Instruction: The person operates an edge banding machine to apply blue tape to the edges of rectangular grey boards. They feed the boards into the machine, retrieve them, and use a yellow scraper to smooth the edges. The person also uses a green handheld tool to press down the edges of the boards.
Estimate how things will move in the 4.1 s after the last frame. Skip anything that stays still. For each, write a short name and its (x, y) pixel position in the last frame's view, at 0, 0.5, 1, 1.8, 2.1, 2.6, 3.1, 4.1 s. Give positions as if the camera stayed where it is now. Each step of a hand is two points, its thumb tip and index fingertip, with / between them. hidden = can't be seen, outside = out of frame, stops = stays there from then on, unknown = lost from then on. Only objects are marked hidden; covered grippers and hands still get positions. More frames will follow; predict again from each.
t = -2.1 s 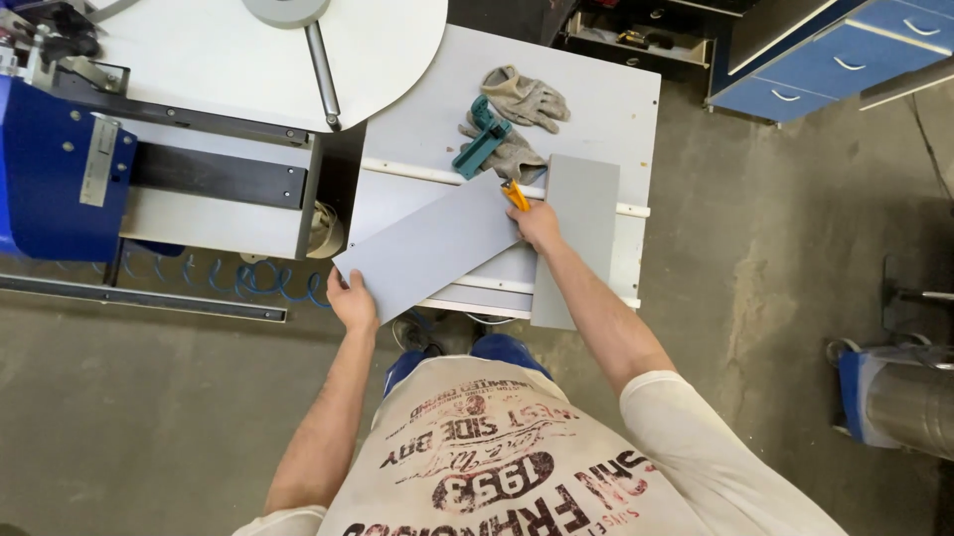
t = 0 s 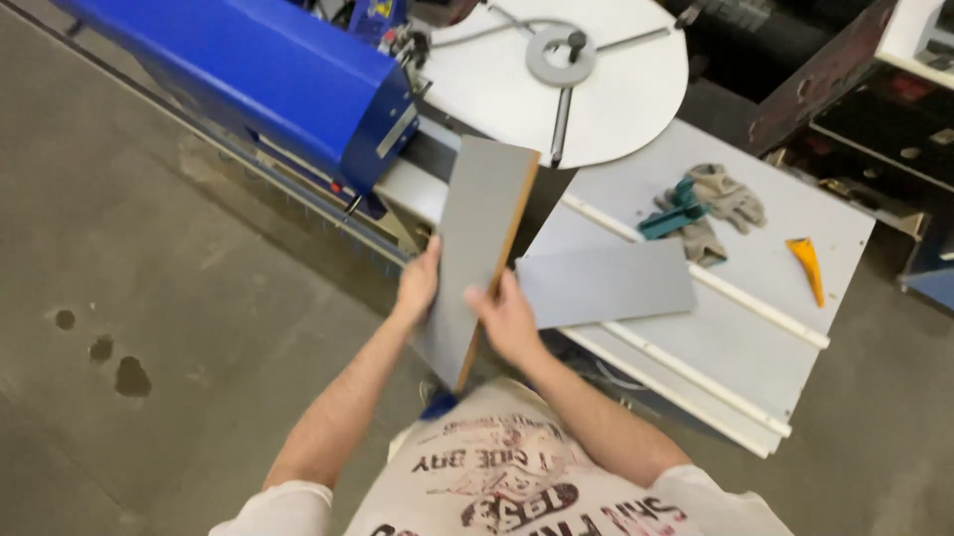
grey rectangular board: (474, 256) (434, 221) (418, 196) (429, 194) (431, 196) (425, 201) (424, 200) (419, 195)
left hand: (439, 240)/(450, 265) (383, 256)/(374, 264) (359, 236)/(355, 248) (361, 228)/(347, 239) (362, 230)/(347, 243) (358, 231)/(353, 241) (356, 232)/(344, 241) (373, 242)/(379, 254)
right hand: (467, 296)/(483, 261) (458, 226)/(464, 219) (439, 200)/(440, 211) (443, 61)/(441, 51) (441, 56)/(439, 49) (443, 57)/(439, 51) (456, 63)/(460, 43) (505, 64)/(527, 45)

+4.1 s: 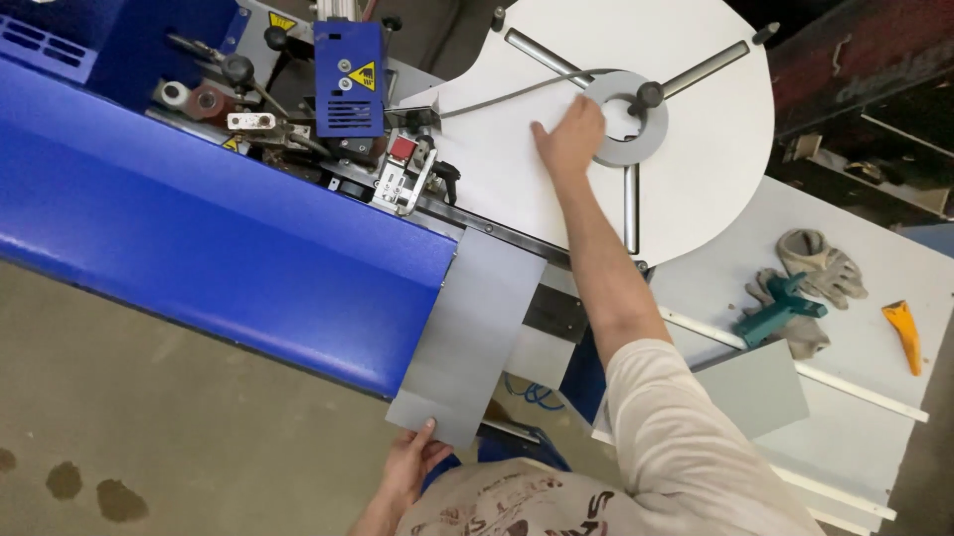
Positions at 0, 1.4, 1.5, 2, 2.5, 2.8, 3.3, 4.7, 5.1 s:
grey rectangular board: (467, 335) (453, 326) (449, 324) (438, 326) (360, 386) (346, 382) (325, 389) (261, 369) (243, 363)
grey roll of edge banding tape: (623, 118) (654, 114) stops
left hand: (429, 419)/(432, 417) (405, 401)/(403, 416) (401, 401)/(399, 416) (364, 402)/(374, 408) (339, 400)/(354, 397) (322, 397)/(339, 393) (297, 395)/(312, 398) (229, 371)/(248, 375) (209, 367)/(238, 361)
right hand: (535, 121)/(567, 96) (485, 330)/(491, 305) (481, 329)/(488, 302) (487, 319)/(492, 297) (500, 272)/(498, 257) (416, 265)/(414, 250) (375, 235)/(383, 225) stops

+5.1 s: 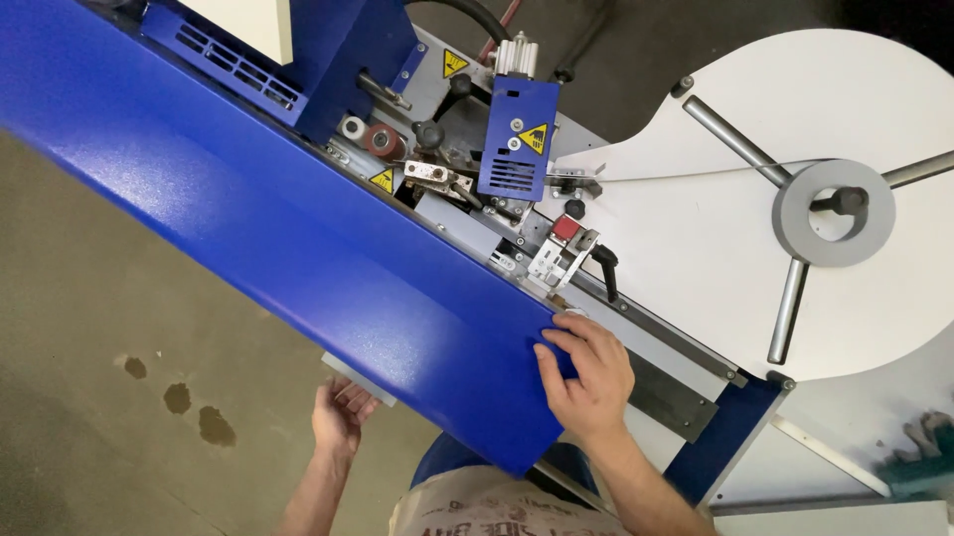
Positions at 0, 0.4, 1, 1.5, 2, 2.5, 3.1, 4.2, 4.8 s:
grey rectangular board: (358, 380) (342, 371) (321, 355) (304, 347) (287, 336) (268, 323) (248, 309) (241, 256) (229, 222)
left hand: (331, 380)/(353, 376) (315, 371)/(337, 368) (294, 356)/(312, 359) (276, 345)/(296, 345) (259, 333)/(281, 334) (240, 320)/(259, 324) (219, 303)/(229, 321) (228, 274)/(241, 275) (276, 330)/(284, 319)
right hand: (538, 341)/(543, 334) (538, 341)/(542, 335) (538, 341)/(542, 335) (539, 341)/(542, 336) (541, 341)/(544, 336) (542, 340)/(544, 337) (545, 341)/(548, 339) (549, 330)/(551, 332) (404, 447)/(404, 441)

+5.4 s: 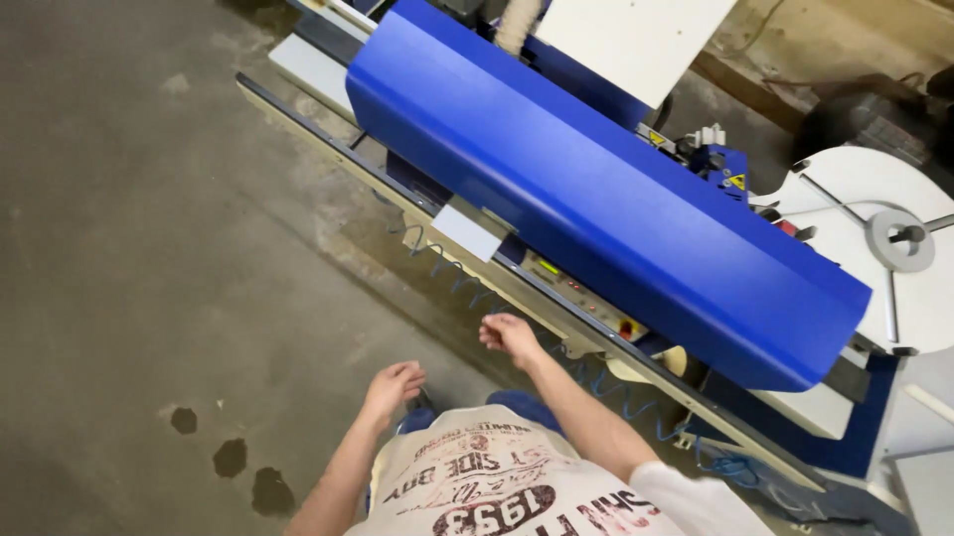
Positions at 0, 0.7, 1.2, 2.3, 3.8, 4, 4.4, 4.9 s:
grey rectangular board: (471, 228) (452, 223) (444, 222) (416, 199) (386, 170) (383, 163) (382, 121) (304, 65)
left hand: (417, 361)/(418, 361) (355, 231)/(358, 240) (334, 163)/(339, 174) (308, 128)/(317, 139) (362, 106)/(366, 111) (376, 109)/(378, 114) (379, 102)/(378, 112) (283, 39)/(285, 52)
right hand: (488, 316)/(485, 318) (467, 252)/(488, 240) (458, 243)/(478, 232) (430, 217)/(444, 213) (392, 198)/(408, 195) (388, 195)/(404, 193) (358, 172)/(375, 170) (291, 125)/(310, 121)

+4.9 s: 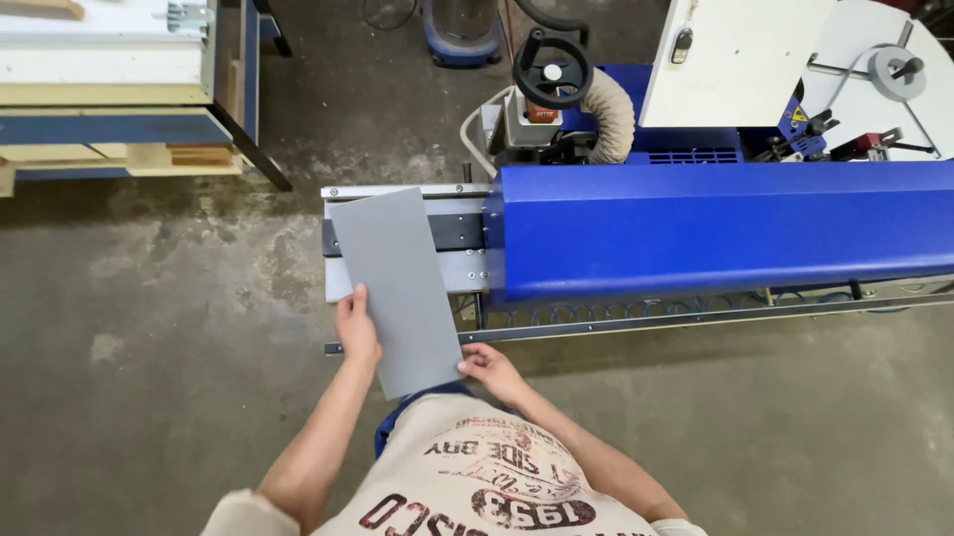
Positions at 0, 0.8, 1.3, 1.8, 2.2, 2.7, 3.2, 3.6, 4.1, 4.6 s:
grey rectangular board: (396, 292) (842, 496) outside outside outside outside outside outside outside outside
left hand: (363, 286)/(366, 293) (952, 519)/(948, 474) outside outside outside outside outside outside outside outside
right hand: (461, 365)/(461, 343) (786, 501)/(796, 525) outside outside outside outside outside outside outside outside

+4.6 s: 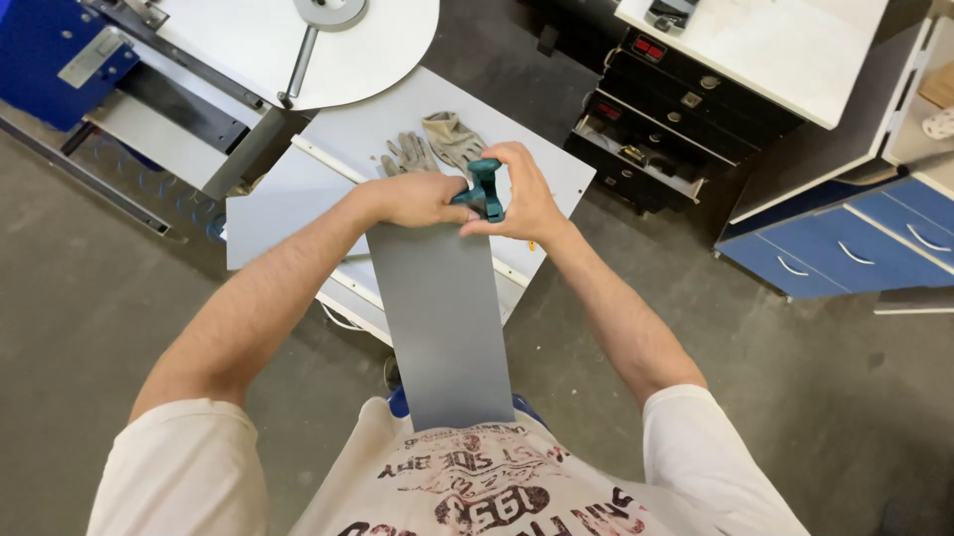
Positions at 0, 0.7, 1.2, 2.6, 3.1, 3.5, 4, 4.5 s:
grey rectangular board: (441, 320) (430, 279) (498, 265) (462, 326) (458, 314) (497, 281) (599, 301) (451, 282)
green handheld edge trimmer: (480, 191) (461, 126) (438, 72) (520, 176) (506, 163) (485, 118) (493, 199) (492, 214)
left hand: (475, 223)/(450, 211) (478, 154)/(445, 154) (430, 41)/(455, 72) (510, 217)/(490, 195) (502, 200)/(474, 183) (517, 141)/(494, 134) (507, 223)/(486, 211) (351, 228)/(400, 243)
right hand: (456, 233)/(484, 152) (464, 273)/(474, 263) (451, 222)/(437, 257) (492, 247)/(530, 112) (480, 286)/(496, 250) (522, 302)/(532, 294) (616, 348)/(631, 361) (505, 316)/(505, 301)

